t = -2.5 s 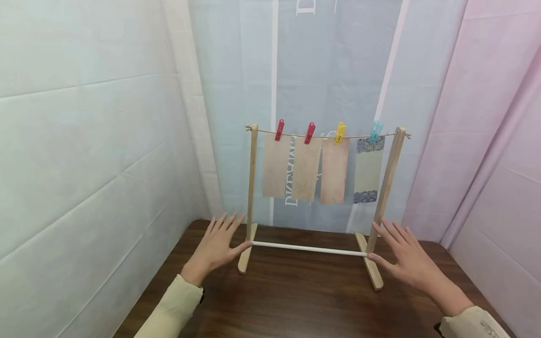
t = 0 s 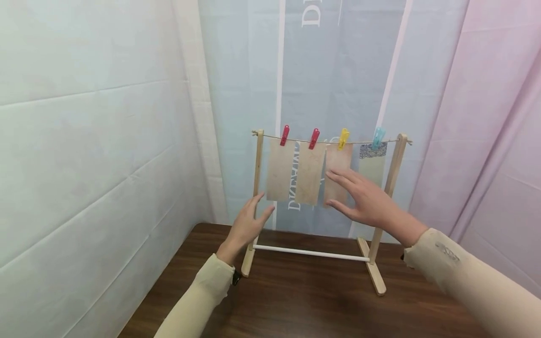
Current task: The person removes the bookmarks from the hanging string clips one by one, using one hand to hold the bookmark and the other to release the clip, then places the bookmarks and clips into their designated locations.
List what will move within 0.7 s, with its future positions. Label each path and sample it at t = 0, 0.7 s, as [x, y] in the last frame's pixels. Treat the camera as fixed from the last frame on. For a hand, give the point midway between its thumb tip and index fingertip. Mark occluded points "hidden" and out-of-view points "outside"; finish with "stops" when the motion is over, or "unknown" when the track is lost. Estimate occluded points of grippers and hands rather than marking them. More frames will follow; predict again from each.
right hand: [333, 190] [316, 168]

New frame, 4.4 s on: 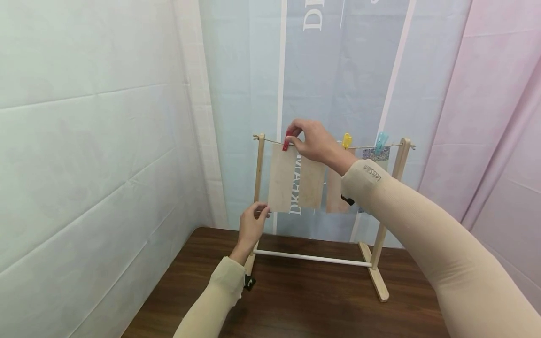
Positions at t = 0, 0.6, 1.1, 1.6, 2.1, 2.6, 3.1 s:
pale beige paper bookmark: [282, 178] [282, 179] [281, 179] [280, 180] [280, 183] [280, 186] [278, 190]
red plastic clothespin: [287, 141] [289, 142] [290, 140] [291, 140] [293, 141] [295, 149] [301, 163]
left hand: [273, 208] [272, 209] [271, 209] [271, 211] [271, 214] [270, 217] [269, 220]
right hand: [291, 138] [294, 137] [296, 135] [297, 135] [299, 139] [302, 148] [308, 163]

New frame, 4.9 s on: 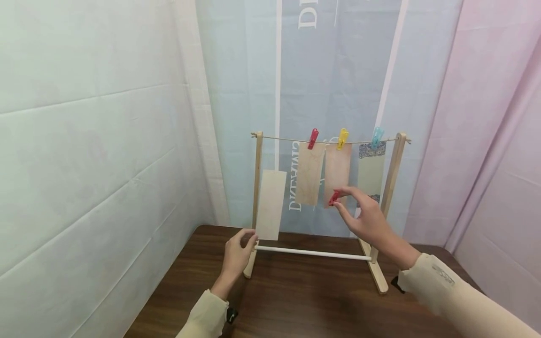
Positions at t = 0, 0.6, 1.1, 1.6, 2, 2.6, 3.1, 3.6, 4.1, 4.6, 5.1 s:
pale beige paper bookmark: [270, 206] [268, 214] [263, 220] [261, 226] [257, 230] [252, 235] [246, 240] [240, 243] [233, 245] [229, 243] [229, 243]
red plastic clothespin: [334, 198] [344, 213] [353, 227] [367, 240] [377, 247] [387, 254] [396, 261] [399, 265] stops
left hand: [260, 237] [256, 245] [252, 252] [249, 258] [244, 262] [239, 268] [233, 274] [226, 276] [219, 277] [215, 274] [215, 271]
right hand: [341, 199] [350, 216] [359, 230] [372, 242] [383, 250] [392, 260] [400, 264] [404, 270] stops

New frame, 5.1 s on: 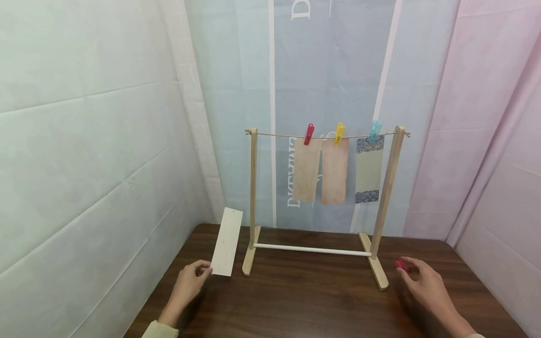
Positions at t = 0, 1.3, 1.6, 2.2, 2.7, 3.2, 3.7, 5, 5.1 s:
pale beige paper bookmark: [227, 242] [227, 252] [227, 253] [229, 254] [228, 254] [229, 256] stops
red plastic clothespin: [401, 265] [396, 269] [396, 270] [396, 272] [395, 272] [396, 273] hidden [397, 279] [397, 279]
left hand: [213, 271] [215, 274] [215, 275] [216, 274] [216, 274] [216, 275] [216, 272] [236, 254] [238, 253]
right hand: [408, 269] [403, 272] [403, 274] [402, 277] [403, 278] [402, 278] [404, 266] [388, 245] [387, 243]

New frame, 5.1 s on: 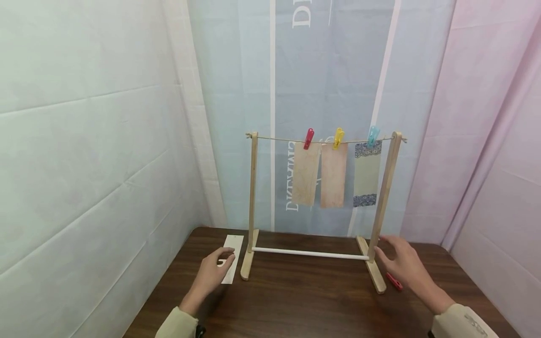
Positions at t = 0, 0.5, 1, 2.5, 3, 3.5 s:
left hand: [237, 256] [247, 251] [257, 248] [278, 224] [284, 216] [289, 210]
right hand: [385, 246] [378, 234] [376, 220] [354, 181] [343, 171] [337, 161]

